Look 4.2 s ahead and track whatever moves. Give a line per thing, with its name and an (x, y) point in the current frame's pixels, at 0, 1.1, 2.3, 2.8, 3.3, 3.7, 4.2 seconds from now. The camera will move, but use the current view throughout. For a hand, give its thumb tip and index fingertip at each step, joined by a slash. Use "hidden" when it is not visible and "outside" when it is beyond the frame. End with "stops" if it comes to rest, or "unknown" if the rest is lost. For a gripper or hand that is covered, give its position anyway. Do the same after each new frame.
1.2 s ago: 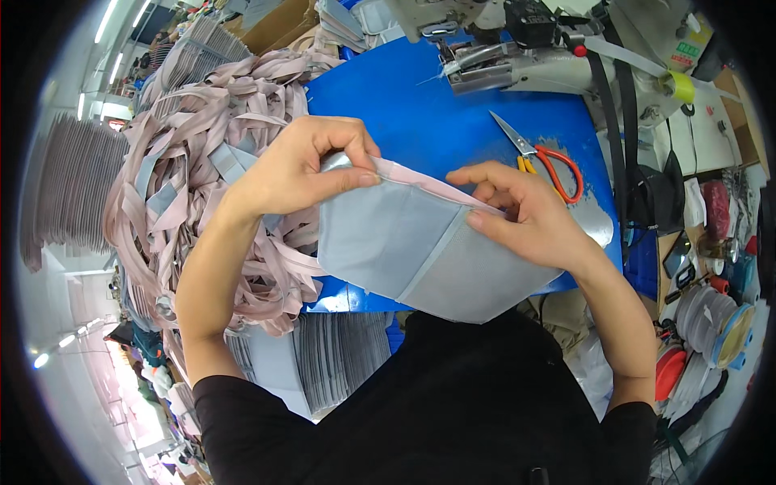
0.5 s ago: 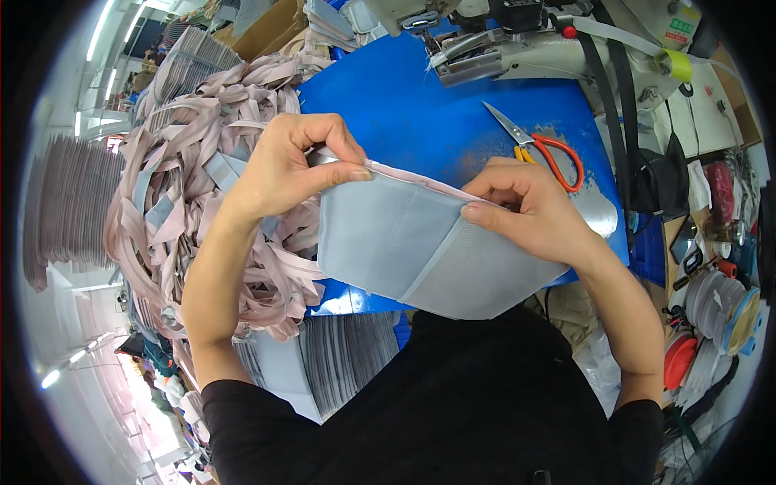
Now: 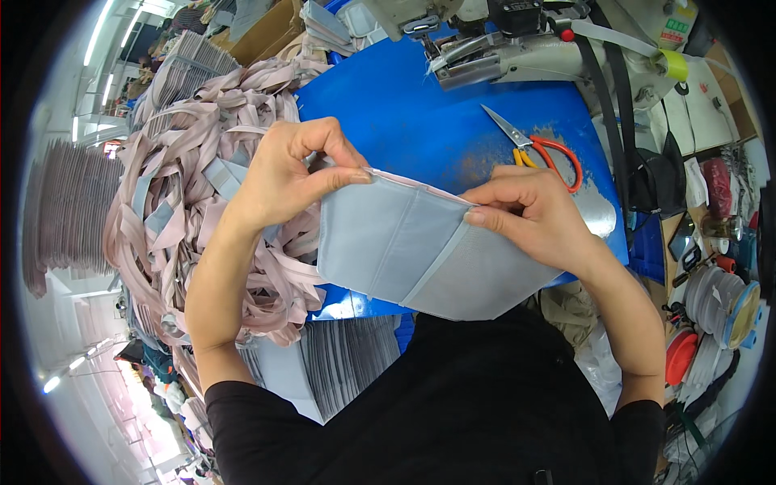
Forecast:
light blue fabric panel with gray mesh pocket: (433, 251) (397, 170) (405, 127) (387, 113) (346, 53) (326, 53) (422, 133)
pink zipper loop: (418, 184) hidden hidden (475, 200) (448, 154) (445, 143) (454, 104)
left hand: (367, 182)/(344, 175) (384, 61)/(391, 51) (403, 186)/(426, 113) (368, 198)/(436, 145) (346, 101)/(414, 75) (360, 100)/(409, 69) (462, 156)/(449, 86)
right hand: (470, 219)/(466, 206) (443, 118)/(438, 121) (453, 89)/(445, 92) (469, 146)/(453, 128) (439, 91)/(429, 92) (441, 94)/(430, 92) (449, 112)/(437, 98)

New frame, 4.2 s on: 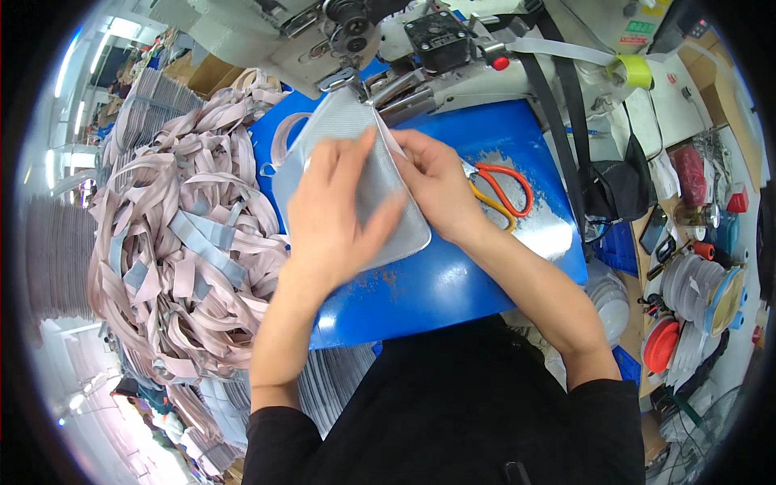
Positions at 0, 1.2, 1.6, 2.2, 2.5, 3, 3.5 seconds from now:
light blue fabric panel with gray mesh pocket: (358, 182) (316, 122) (277, 161) (268, 119) (277, 172) (383, 241) (352, 188)
pink zipper loop: (390, 143) (382, 165) (397, 165) (384, 167) (387, 167) (394, 138) (408, 165)
left hand: (397, 202)/(377, 134) (277, 151)/(327, 110) (308, 136)/(339, 107) (301, 158)/(342, 121) (321, 169)/(345, 123) (391, 163)/(380, 118) (360, 276)/(407, 232)
right hand: (385, 154)/(373, 139) (383, 137)/(371, 122) (392, 131)/(380, 116) (384, 140)/(375, 124) (382, 140)/(373, 125) (380, 146)/(371, 127) (405, 178)/(386, 158)

